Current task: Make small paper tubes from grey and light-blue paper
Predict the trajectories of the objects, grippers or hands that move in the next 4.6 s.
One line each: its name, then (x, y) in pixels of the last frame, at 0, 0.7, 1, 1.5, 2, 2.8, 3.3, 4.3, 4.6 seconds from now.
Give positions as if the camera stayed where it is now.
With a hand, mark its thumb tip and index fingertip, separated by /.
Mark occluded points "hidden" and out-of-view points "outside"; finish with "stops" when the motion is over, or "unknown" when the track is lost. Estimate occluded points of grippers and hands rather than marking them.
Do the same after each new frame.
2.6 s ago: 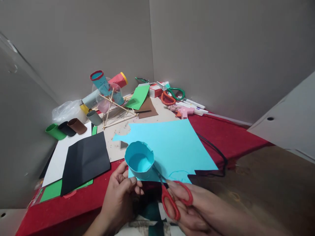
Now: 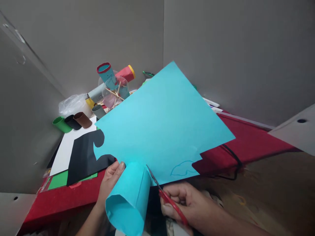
light-blue paper tube: (129, 197) (130, 194) (130, 194) (132, 194) (128, 188) (126, 187) (127, 192) (129, 206) (127, 206)
light-blue paper sheet: (162, 128) (159, 132) (153, 137) (159, 140) (142, 139) (146, 140) (151, 143) (166, 152) (164, 157)
small red-handled scissors: (162, 193) (165, 193) (164, 192) (166, 193) (167, 194) (158, 184) (159, 184) (165, 198) (165, 202)
left hand: (123, 163)/(123, 164) (124, 167)/(124, 167) (125, 166)/(126, 167) (126, 164)/(130, 168) (119, 160)/(124, 161) (123, 160)/(120, 159) unknown
right hand: (153, 210)/(173, 215) (155, 210)/(180, 210) (156, 207)/(182, 209) (166, 201)/(182, 219) (162, 203)/(183, 222) (153, 189)/(170, 210) (154, 190)/(177, 209) (159, 208)/(188, 224) (160, 215)/(186, 227)

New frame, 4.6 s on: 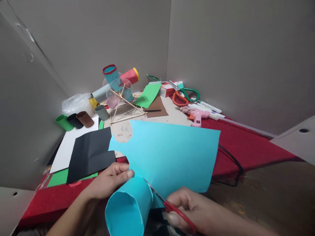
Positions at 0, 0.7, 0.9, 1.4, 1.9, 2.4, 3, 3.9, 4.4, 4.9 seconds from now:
light-blue paper tube: (129, 206) (128, 213) (135, 203) (136, 191) (129, 191) (127, 193) (125, 196) (122, 159) (119, 148) (116, 138)
light-blue paper sheet: (167, 159) (169, 160) (175, 156) (179, 151) (178, 156) (179, 158) (181, 162) (171, 159) (169, 165) (166, 170)
small red-handled scissors: (167, 204) (167, 205) (167, 196) (164, 187) (165, 192) (163, 196) (165, 195) (154, 159) (151, 160) (154, 138)
left hand: (137, 171)/(132, 187) (138, 175)/(132, 190) (131, 165)/(136, 179) (133, 172)/(133, 167) (131, 175)/(132, 165) unknown
right hand: (162, 216)/(187, 230) (160, 220)/(184, 230) (159, 207)/(179, 218) (153, 195)/(170, 205) (154, 206)/(177, 212) (154, 211)/(174, 217) (159, 212)/(178, 213) (143, 169)/(164, 170) (144, 173)/(166, 169) (146, 144)/(162, 150)

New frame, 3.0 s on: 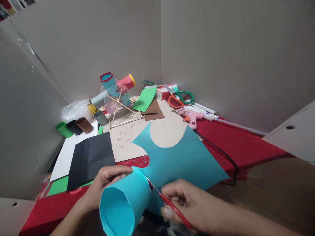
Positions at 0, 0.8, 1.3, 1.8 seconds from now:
light-blue paper tube: (125, 201) (121, 164) (118, 152) (115, 143)
light-blue paper sheet: (177, 164) (168, 162) (166, 167) (164, 173)
small red-handled scissors: (164, 198) (152, 162) (149, 163) (151, 141)
left hand: (128, 180)/(132, 172) (121, 155)/(126, 151) unknown
right hand: (159, 215)/(177, 215) (141, 172)/(162, 172) (142, 176)/(164, 171) (143, 147)/(159, 153)

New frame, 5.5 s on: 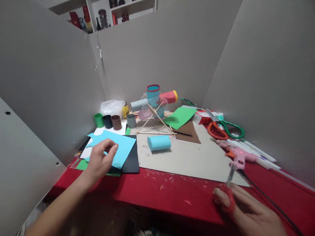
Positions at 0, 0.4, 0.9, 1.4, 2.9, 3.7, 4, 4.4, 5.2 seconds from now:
light-blue paper tube: (159, 143) (159, 143) (159, 143) (162, 137) (161, 135) (163, 138) (163, 138) (163, 139) (160, 128)
small red-handled scissors: (228, 187) (235, 179) (191, 128) (190, 118) (204, 108) (194, 128) (203, 124) (204, 124) (195, 127)
left hand: (116, 145)/(115, 152) (155, 151)/(151, 147) (152, 136)/(146, 135) (167, 144)/(163, 125) (169, 144)/(155, 120) (167, 143)/(161, 118) (169, 130)/(176, 129) (168, 133)/(170, 135) (156, 124)/(151, 126)
right hand: (211, 191)/(215, 196) (218, 176)/(215, 185) (185, 127)/(186, 138) (183, 119)/(181, 128) (197, 113)/(186, 115) (185, 129)/(181, 128) (193, 124)/(187, 123) (195, 122)/(187, 123) (186, 127)/(179, 127)

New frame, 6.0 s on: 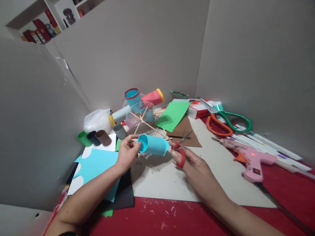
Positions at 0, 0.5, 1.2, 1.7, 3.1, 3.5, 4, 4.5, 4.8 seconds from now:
light-blue paper tube: (153, 145) (155, 146) (155, 143) (143, 167) (142, 171) (140, 171) (139, 173) (139, 176) (138, 176)
small red-handled scissors: (180, 147) (180, 148) (185, 144) (173, 156) (168, 172) (166, 172) (164, 173) (163, 175) (164, 176)
left hand: (143, 142)/(141, 139) (147, 145)/(143, 136) (142, 158)/(131, 135) (140, 144)/(154, 155) (139, 154)/(149, 157) (138, 154)/(146, 155) (140, 155)/(147, 155) (142, 156)/(149, 159) (141, 157)/(149, 159)
right hand: (169, 152)/(166, 145) (171, 149)/(164, 147) (178, 146)/(168, 146) (165, 162)/(157, 163) (165, 178)/(178, 183) (164, 177)/(173, 182) (165, 178)/(170, 182) (167, 182)/(172, 186) (169, 183)/(172, 186)

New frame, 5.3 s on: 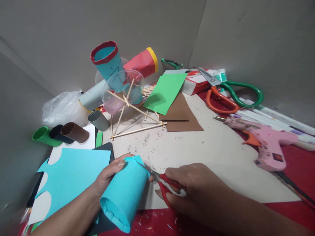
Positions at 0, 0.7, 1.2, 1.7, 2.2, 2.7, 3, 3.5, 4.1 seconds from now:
light-blue paper tube: (125, 194) (125, 197) (127, 199) (128, 191) (128, 200) (128, 201) (127, 203) (124, 204) (118, 207)
small red-handled scissors: (160, 179) (161, 182) (164, 184) (166, 179) (167, 182) (164, 183) (166, 189) (165, 192) (163, 175)
left hand: (126, 162)/(138, 163) (127, 165)/(140, 169) (129, 165)/(142, 168) (123, 154)/(146, 168) (125, 158)/(148, 172) (127, 156)/(149, 179) (127, 157)/(147, 180) (127, 157)/(147, 182) (121, 160)/(134, 171)
right hand: (168, 187)/(173, 195) (167, 192)/(175, 200) (167, 196)/(185, 203) (157, 195)/(177, 200) (165, 195)/(178, 200) (161, 197)/(182, 205) (160, 211)/(185, 211) (163, 216)/(187, 218) (158, 187)/(175, 188)

